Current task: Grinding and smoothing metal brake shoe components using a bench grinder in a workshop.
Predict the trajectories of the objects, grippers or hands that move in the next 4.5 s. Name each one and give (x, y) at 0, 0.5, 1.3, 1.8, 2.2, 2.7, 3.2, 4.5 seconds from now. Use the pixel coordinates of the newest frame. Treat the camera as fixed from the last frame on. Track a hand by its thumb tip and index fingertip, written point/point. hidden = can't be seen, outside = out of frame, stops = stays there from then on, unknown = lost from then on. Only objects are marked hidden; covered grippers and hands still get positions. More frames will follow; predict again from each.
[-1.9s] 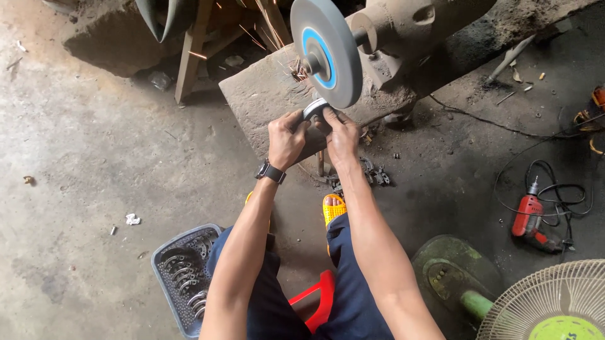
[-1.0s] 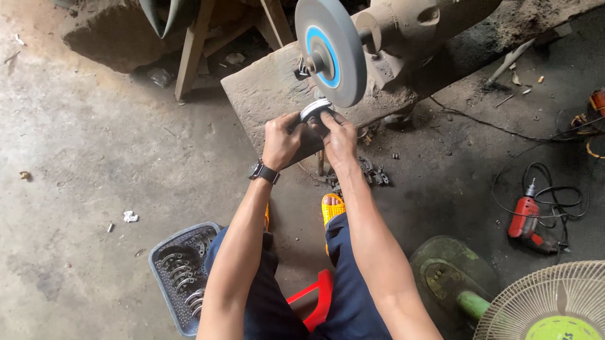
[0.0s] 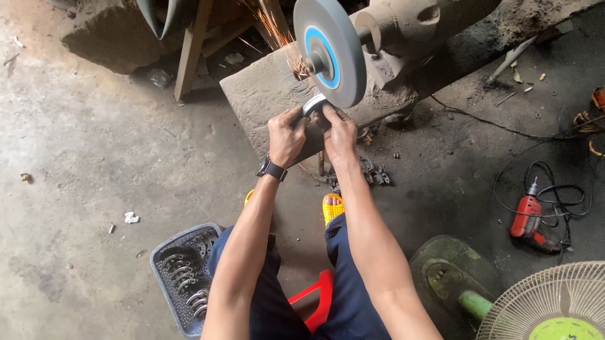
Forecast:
curved metal brake shoe with shiny rim: (315, 104) (314, 106) (311, 105) (310, 105) (312, 104) (307, 105) (325, 111) (325, 112)
left hand: (307, 119)/(307, 113) (305, 122)/(304, 114) (304, 120)/(304, 113) (301, 121)/(301, 116) (302, 119)/(302, 115) (296, 121)/(295, 113) (320, 120)/(318, 123) (315, 121)/(316, 115)
right hand: (326, 103)/(324, 106) (324, 107)/(322, 109) (322, 105)/(320, 108) (319, 106)/(317, 108) (320, 106)/(319, 108) (314, 108)/(314, 108) (341, 111)/(340, 111) (335, 110)/(336, 102)

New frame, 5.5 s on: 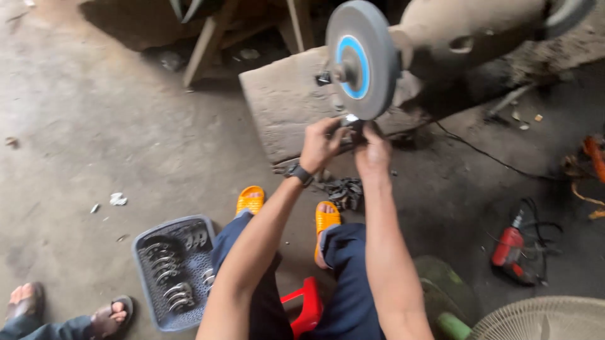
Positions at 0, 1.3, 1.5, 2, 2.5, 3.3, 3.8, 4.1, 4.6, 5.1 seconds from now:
curved metal brake shoe with shiny rim: (349, 123) (337, 120) (340, 123) (350, 130) (353, 121) (353, 120) (333, 118) (352, 119) (347, 116) (342, 116)
left hand: (347, 128)/(346, 122) (323, 131)/(322, 121) (327, 136)/(325, 122) (336, 137)/(336, 129) (342, 120)/(341, 120) (349, 117)/(346, 115) (320, 125)/(317, 118) (345, 120)/(344, 116) (344, 116)/(342, 113) (337, 120)/(337, 115)
right hand: (363, 119)/(366, 117) (343, 124)/(348, 119) (346, 128)/(349, 121) (354, 133)/(357, 129) (363, 120)/(361, 121) (367, 113)/(369, 114) (341, 120)/(340, 115) (365, 118)/(363, 118) (363, 115)/(363, 117) (357, 116)/(357, 116)

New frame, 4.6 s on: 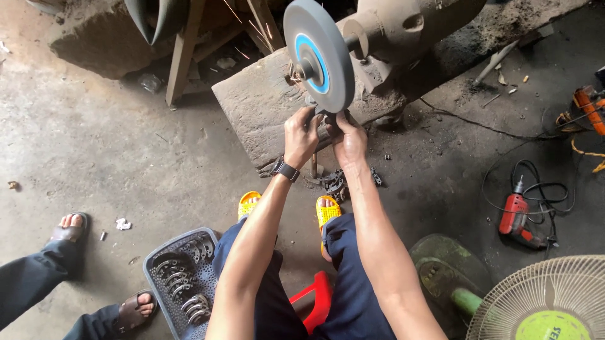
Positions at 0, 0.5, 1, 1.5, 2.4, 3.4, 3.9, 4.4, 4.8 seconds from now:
curved metal brake shoe with shiny rim: (323, 112) (318, 113) (323, 115) (320, 112) (313, 120) (316, 114) (315, 114) (317, 120) (337, 120)
left hand: (320, 113)/(318, 111) (314, 118)/(313, 113) (317, 120)/(316, 117) (317, 116)/(315, 113) (303, 131)/(301, 125) (311, 119)/(308, 118) (312, 121)/(309, 122) (306, 127)/(305, 122) (328, 119)/(329, 124)
right hand: (339, 110)/(339, 111) (333, 111)/(333, 111) (336, 115)/(336, 114) (336, 110)/(336, 109) (324, 120)/(322, 117) (328, 112)/(328, 113) (329, 110)/(328, 110) (327, 120)/(326, 120) (347, 120)/(344, 121)

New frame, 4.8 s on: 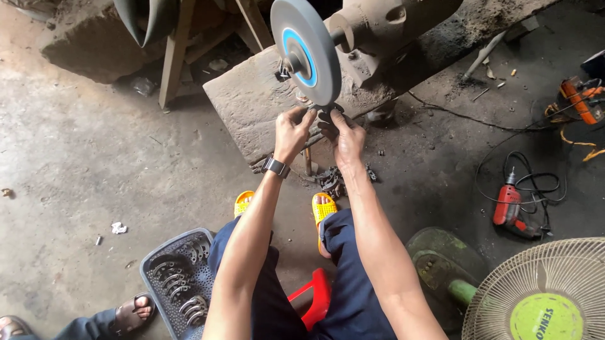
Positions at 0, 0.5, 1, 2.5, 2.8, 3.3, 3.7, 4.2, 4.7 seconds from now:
curved metal brake shoe with shiny rim: (324, 110) (309, 114) (302, 115) (305, 115) (301, 146) (264, 267) (249, 276) (113, 316) (181, 275)
left hand: (316, 110)/(317, 115) (303, 124)/(307, 126) (294, 130)/(293, 127) (295, 129)/(290, 121) (301, 171)/(295, 158) (273, 292)/(267, 278) (262, 308)/(253, 292) (135, 327)/(122, 325) (194, 273)/(189, 275)
right hand: (334, 110)/(332, 111) (320, 112)/(319, 112) (310, 114)/(309, 113) (311, 116)/(313, 111) (305, 140)/(307, 138) (267, 254)/(263, 252) (253, 261)/(250, 260) (306, 214)/(303, 207) (297, 208)/(296, 204)

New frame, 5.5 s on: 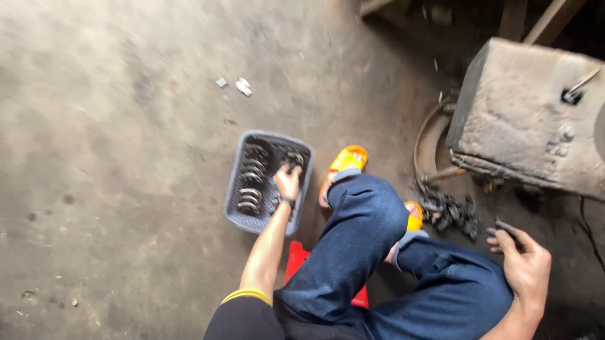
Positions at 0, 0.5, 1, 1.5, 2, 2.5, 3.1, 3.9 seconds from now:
curved metal brake shoe, dark and grimy: hidden hidden hidden hidden hidden hidden (457, 230) outside
left hand: (299, 168)/(297, 167) (320, 239)/(320, 235) (353, 267)/(350, 251) (493, 300)/(491, 267) (453, 241)/(454, 224) (492, 264)/(490, 248) (484, 251)/(485, 231) (573, 230)/(570, 238)
right hand: (499, 232)/(496, 226) (564, 259)/(561, 250) (487, 135)/(484, 127) (428, 118)/(427, 111) (425, 286)/(423, 285) (435, 275)/(431, 274) (453, 235)/(454, 236) outside

